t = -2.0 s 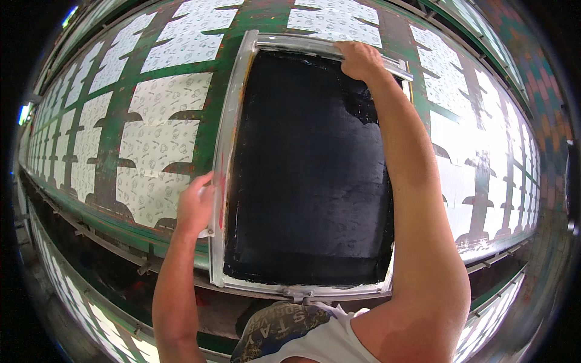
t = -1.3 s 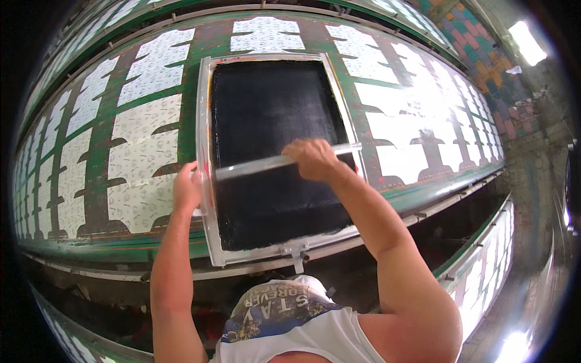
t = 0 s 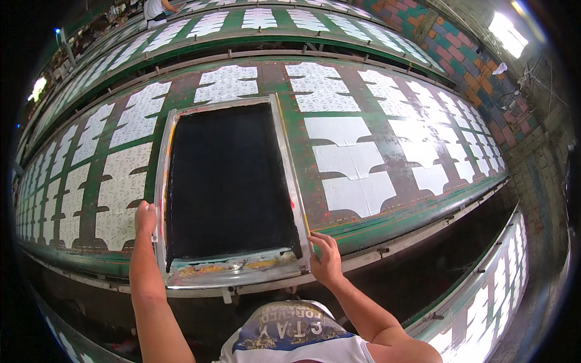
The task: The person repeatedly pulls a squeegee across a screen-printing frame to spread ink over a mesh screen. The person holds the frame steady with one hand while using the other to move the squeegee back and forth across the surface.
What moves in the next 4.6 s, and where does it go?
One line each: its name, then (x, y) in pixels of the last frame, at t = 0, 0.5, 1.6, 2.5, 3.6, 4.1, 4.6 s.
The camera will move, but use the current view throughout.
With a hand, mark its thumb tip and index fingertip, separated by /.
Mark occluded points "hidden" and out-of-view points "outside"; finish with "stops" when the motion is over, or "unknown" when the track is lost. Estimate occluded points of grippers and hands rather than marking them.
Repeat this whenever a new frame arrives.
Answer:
screen-printing frame with black inked mesh: (228, 180) (228, 178) (287, 158) (352, 160) (347, 163) stops
long metal squeegee: (234, 270) (236, 272) (301, 249) (370, 240) (370, 236) (375, 232) (353, 153)
left hand: (151, 205)/(148, 209) (151, 199)/(150, 214) (189, 178)/(191, 189) (278, 185)/(277, 191) (289, 188)/(288, 187) (287, 189)/(282, 183) (284, 195)/(281, 187)
right hand: (315, 255)/(311, 237) (310, 250)/(313, 238) (364, 218)/(366, 211) (410, 217)/(409, 209) (390, 243)/(381, 233) (384, 229)/(374, 223) (363, 158)/(357, 152)

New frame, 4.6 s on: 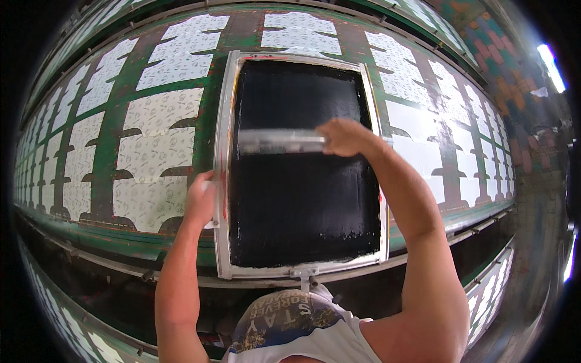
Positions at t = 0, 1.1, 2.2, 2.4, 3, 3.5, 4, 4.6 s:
screen-printing frame with black inked mesh: (305, 156) (302, 156) (308, 152) (305, 149) (290, 147) (308, 156) (321, 154) (400, 157)
long metal squeegee: (313, 142) (305, 105) (307, 254) (309, 260) (310, 257) (307, 259) (317, 264) (400, 242)
left hand: (212, 184)/(213, 172) (207, 188)/(209, 175) (212, 166)/(210, 159) (207, 166)/(205, 159) (191, 189)/(185, 192) (198, 199)/(195, 204) (191, 197)/(195, 209) (300, 190)/(298, 201)
right hand: (325, 151)/(321, 140) (317, 105)/(304, 96) (320, 268)/(305, 251) (323, 279)/(313, 267) (391, 247)/(393, 231) (377, 239)/(376, 228) (394, 238)/(391, 227) (437, 221)/(435, 214)

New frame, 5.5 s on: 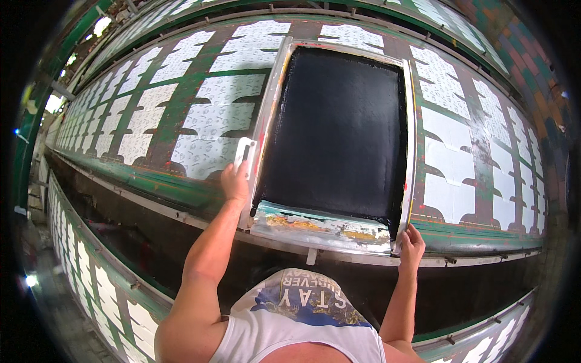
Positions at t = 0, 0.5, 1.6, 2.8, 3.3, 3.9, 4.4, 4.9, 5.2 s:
long metal squeegee: (321, 231) (321, 229) (333, 205) (334, 197) (349, 87) (348, 66) (345, 103) (336, 195) (329, 228)
left hand: (244, 161)/(244, 165) (255, 163)/(252, 170) (257, 141)/(256, 141) (258, 143)/(257, 138) (254, 147)/(253, 145) (253, 149)/(251, 148) (253, 146)/(253, 146) (259, 140)/(259, 141) (261, 137)/(261, 139)
right hand: (404, 232)/(408, 225) (354, 248)/(352, 233) (346, 214)/(341, 197) (344, 203)/(334, 189) (359, 93)/(349, 79) (356, 72)/(349, 66) (355, 106)/(347, 99) (347, 196)/(336, 187) (337, 232)/(329, 217)

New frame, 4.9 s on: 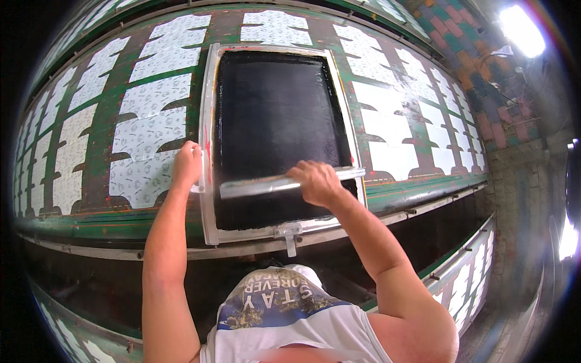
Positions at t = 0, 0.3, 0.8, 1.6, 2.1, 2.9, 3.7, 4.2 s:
screen-printing frame with black inked mesh: (279, 132) (280, 133) (280, 130) (265, 133) (287, 129) (346, 118) (390, 129) (383, 131)
long metal squeegee: (292, 182) (295, 216) (292, 222) (289, 229) (290, 228) (354, 208) (398, 203) (397, 203)
left hand: (197, 146)/(197, 147) (199, 142)/(198, 144) (194, 141)/(193, 143) (180, 153)/(176, 160) (183, 145)/(182, 160) (247, 121)/(246, 130) (336, 139)/(330, 142) (341, 142)/(329, 143)
right hand: (304, 181)/(290, 175) (303, 217)/(292, 206) (308, 238)/(290, 221) (369, 199)/(368, 195) (355, 200)/(354, 195) (396, 185)/(396, 179) (426, 189)/(425, 182) (427, 195)/(431, 182)

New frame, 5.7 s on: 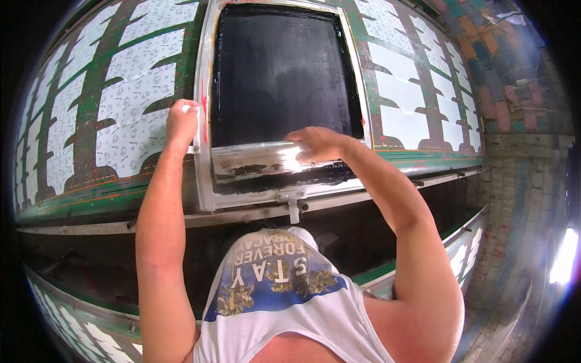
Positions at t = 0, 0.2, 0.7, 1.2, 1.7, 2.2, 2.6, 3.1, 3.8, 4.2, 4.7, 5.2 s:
screen-printing frame with black inked mesh: (284, 91) (285, 91) (284, 85) (277, 83) (283, 88) (286, 94) (287, 87) (276, 84) (286, 88) (307, 77) (382, 89) (404, 97)
long metal squeegee: (289, 158) (289, 150) (288, 31) (283, 7) (287, 37) (298, 144) (293, 178) (301, 182) (280, 189) (291, 181) (369, 167) (397, 171)
left hand: (193, 107)/(195, 106) (192, 109)/(194, 107) (190, 117)/(192, 116) (190, 123)/(191, 120) (188, 121)/(190, 119) (192, 108)/(192, 105) (190, 102)/(189, 100) (178, 106)/(171, 111) (177, 113)/(174, 118) (180, 91)/(179, 101) (297, 79)/(292, 82) (346, 99)/(342, 100)
right hand: (301, 160)/(285, 144) (301, 150)/(282, 137) (295, 32)/(282, 18) (298, 9)/(288, 1) (301, 38)/(292, 33) (312, 146)/(300, 134) (307, 186)/(296, 172) (360, 182)/(359, 167) (358, 169)/(358, 158) (377, 161)/(379, 149) (417, 155)/(419, 148) (431, 158)/(431, 152)

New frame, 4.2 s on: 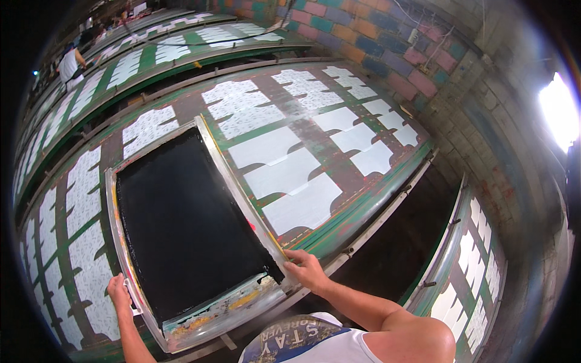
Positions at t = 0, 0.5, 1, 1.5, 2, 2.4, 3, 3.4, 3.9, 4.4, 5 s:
screen-printing frame with black inked mesh: (186, 229) (258, 189) (289, 175) (287, 179) (280, 183) (284, 182) (287, 187) (287, 189) (283, 182) (278, 184) (284, 185)
long metal squeegee: (225, 314) (295, 263) (331, 244) (329, 243) (329, 242) (329, 230) (319, 227) (315, 227) (272, 144) (248, 123) (275, 161)
left hand: (119, 273)/(122, 280) (180, 235)/(180, 237) (226, 227)/(225, 229) (232, 227)/(227, 230) (231, 225)/(230, 226) (233, 225)/(234, 224) (230, 228)/(229, 227) (230, 229)/(229, 228) (233, 234)/(232, 233) (235, 237)/(235, 236) (232, 234)/(231, 233)
right hand: (284, 265)/(284, 249) (341, 215)/(341, 206) (364, 202)/(361, 195) (368, 205)/(367, 192) (352, 245)/(342, 236) (345, 225)/(328, 221) (327, 223)/(310, 219) (322, 224)/(305, 221) (278, 145)/(263, 137) (257, 122)/(248, 118) (284, 157)/(276, 156)

